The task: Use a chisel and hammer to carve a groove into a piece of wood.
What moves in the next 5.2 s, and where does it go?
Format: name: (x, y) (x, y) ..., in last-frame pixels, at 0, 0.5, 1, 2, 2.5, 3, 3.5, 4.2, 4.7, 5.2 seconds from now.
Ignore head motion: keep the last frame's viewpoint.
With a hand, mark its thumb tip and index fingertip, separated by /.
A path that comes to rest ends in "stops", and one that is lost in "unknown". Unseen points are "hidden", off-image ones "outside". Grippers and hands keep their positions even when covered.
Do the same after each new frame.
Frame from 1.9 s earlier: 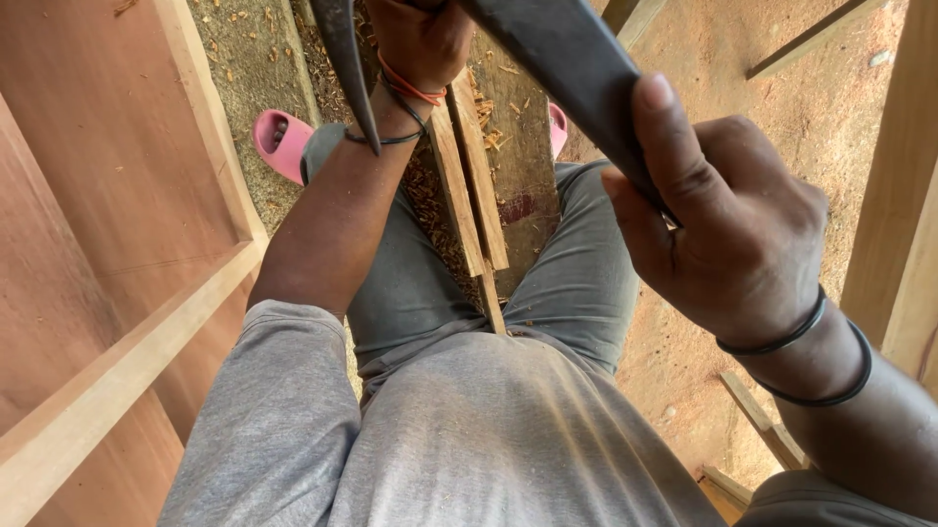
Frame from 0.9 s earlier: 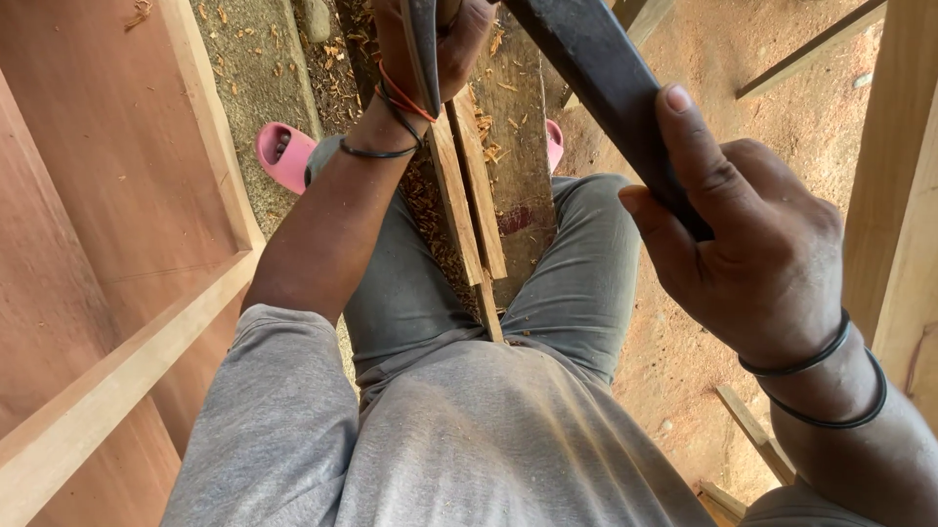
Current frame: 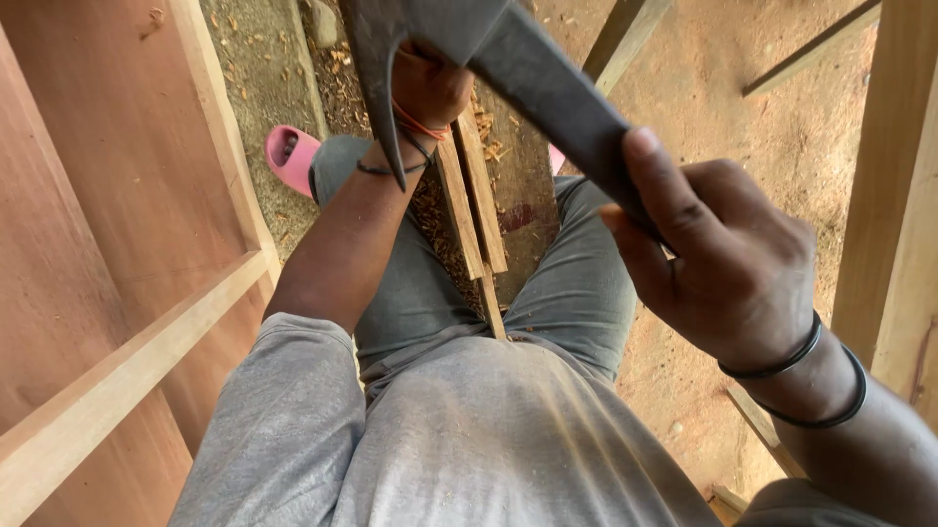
steel claw hammer with dark handle: (525, 70) (528, 83) (551, 64) (527, 75) (539, 44) (537, 54) (551, 45) (533, 88) (551, 98) (525, 95)
left hand: (471, 51)/(473, 58) (488, 57)/(485, 51) (470, 24)/(470, 13) (474, 31)/(480, 32) (481, 13)/(471, 37) (472, 26)/(484, 8) (487, 38)/(450, 64) (483, 66)/(485, 68) (468, 71)/(463, 88) (489, 57)/(488, 66)
right hand: (603, 223)/(632, 147) (600, 221)/(619, 134) (619, 210)/(657, 119) (603, 205)/(621, 120) (616, 198)/(653, 102) (606, 191)/(627, 98) (622, 191)/(654, 93) (607, 226)/(633, 150) (599, 225)/(639, 166) (589, 224)/(606, 146)

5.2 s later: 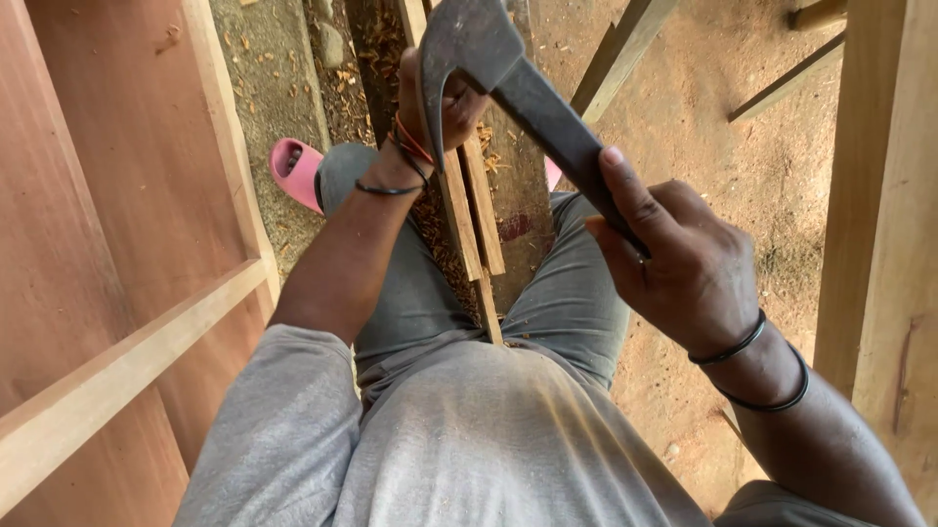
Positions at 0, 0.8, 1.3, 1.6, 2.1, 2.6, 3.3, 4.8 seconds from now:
steel claw hammer with dark handle: (532, 102) (549, 95) (525, 128) (541, 125) (528, 115) (589, 92) (533, 143) (565, 153)
wooden-handled chisel: hidden (455, 89) hidden hidden hidden (448, 40) hidden (469, 64)
left hand: (494, 67)/(493, 76) (497, 79)/(499, 75) (480, 103)/(480, 102) (478, 101)/(469, 124) (489, 90)/(479, 114) (509, 76)/(506, 70) (466, 120)/(470, 104) (509, 111)/(512, 95)
right hand: (590, 229)/(610, 153) (603, 226)/(642, 142) (598, 247)/(610, 176) (604, 233)/(638, 168) (598, 232)/(612, 160) (631, 235)/(673, 150) (607, 257)/(619, 187) (627, 265)/(649, 198)

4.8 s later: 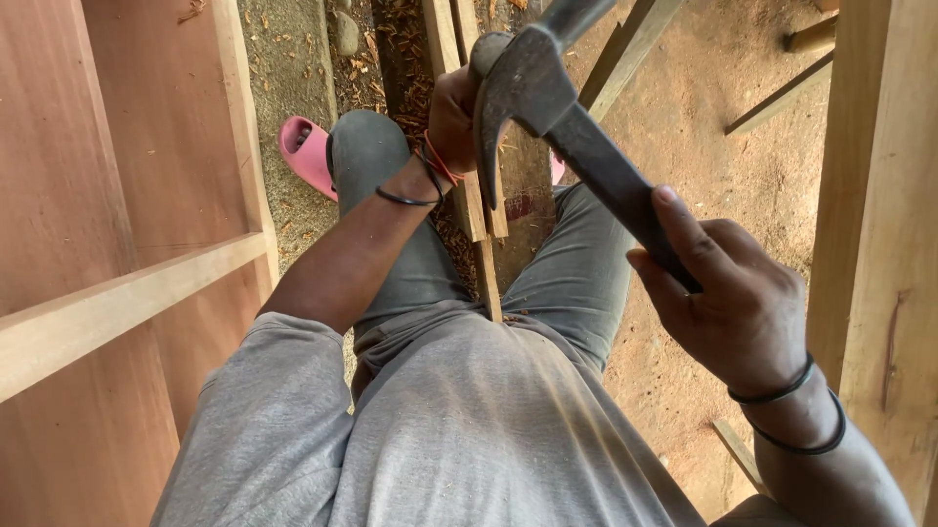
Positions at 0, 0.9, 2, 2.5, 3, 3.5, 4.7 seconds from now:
steel claw hammer with dark handle: (579, 143) (557, 167) (558, 179) (619, 160) (571, 200) (606, 185) (602, 188)
wooden-handled chisel: (488, 57) hidden hidden (479, 118) hidden hidden (462, 146)
left hand: (525, 106)/(528, 90) (520, 140)/(521, 116) (519, 163)/(524, 134) (528, 146)/(526, 113) (536, 157)/(528, 125) (537, 159)/(539, 133) (517, 165)/(509, 140)
right hand: (634, 258)/(660, 189) (621, 269)/(634, 209) (620, 283)/(634, 221) (653, 276)/(699, 210) (633, 284)/(646, 234) (654, 285)/(688, 227) (653, 289)/(685, 231)

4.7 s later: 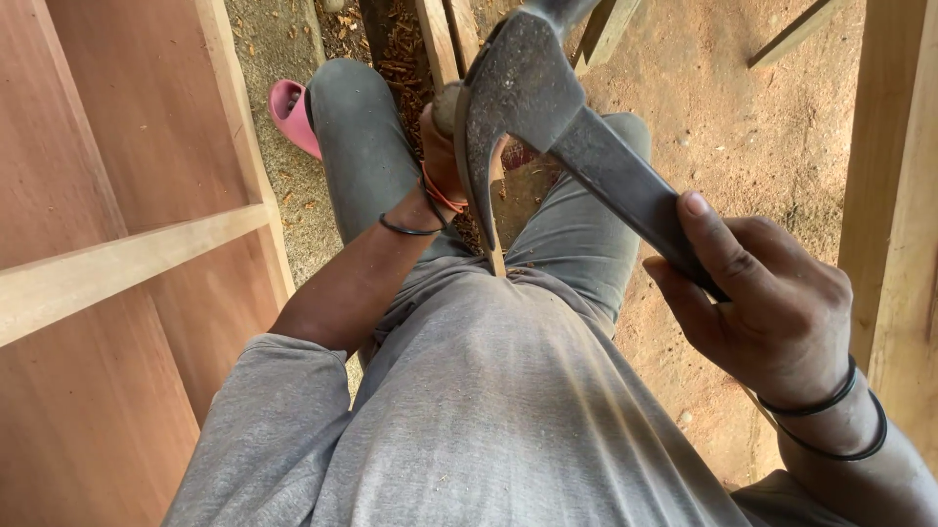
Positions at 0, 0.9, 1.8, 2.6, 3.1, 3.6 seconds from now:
steel claw hammer with dark handle: (591, 149) (548, 165) (576, 161) (574, 161) (552, 188) (573, 176)
left hand: (508, 130)/(498, 103) (514, 138)/(519, 98) (515, 121)/(515, 101) (522, 136)/(519, 128) (520, 143)/(526, 132) (513, 156)/(524, 136)
right hand: (653, 258)/(682, 193) (626, 261)/(634, 199) (637, 255)/(669, 193) (643, 257)/(665, 194) (637, 282)/(650, 223) (649, 278)/(674, 216)

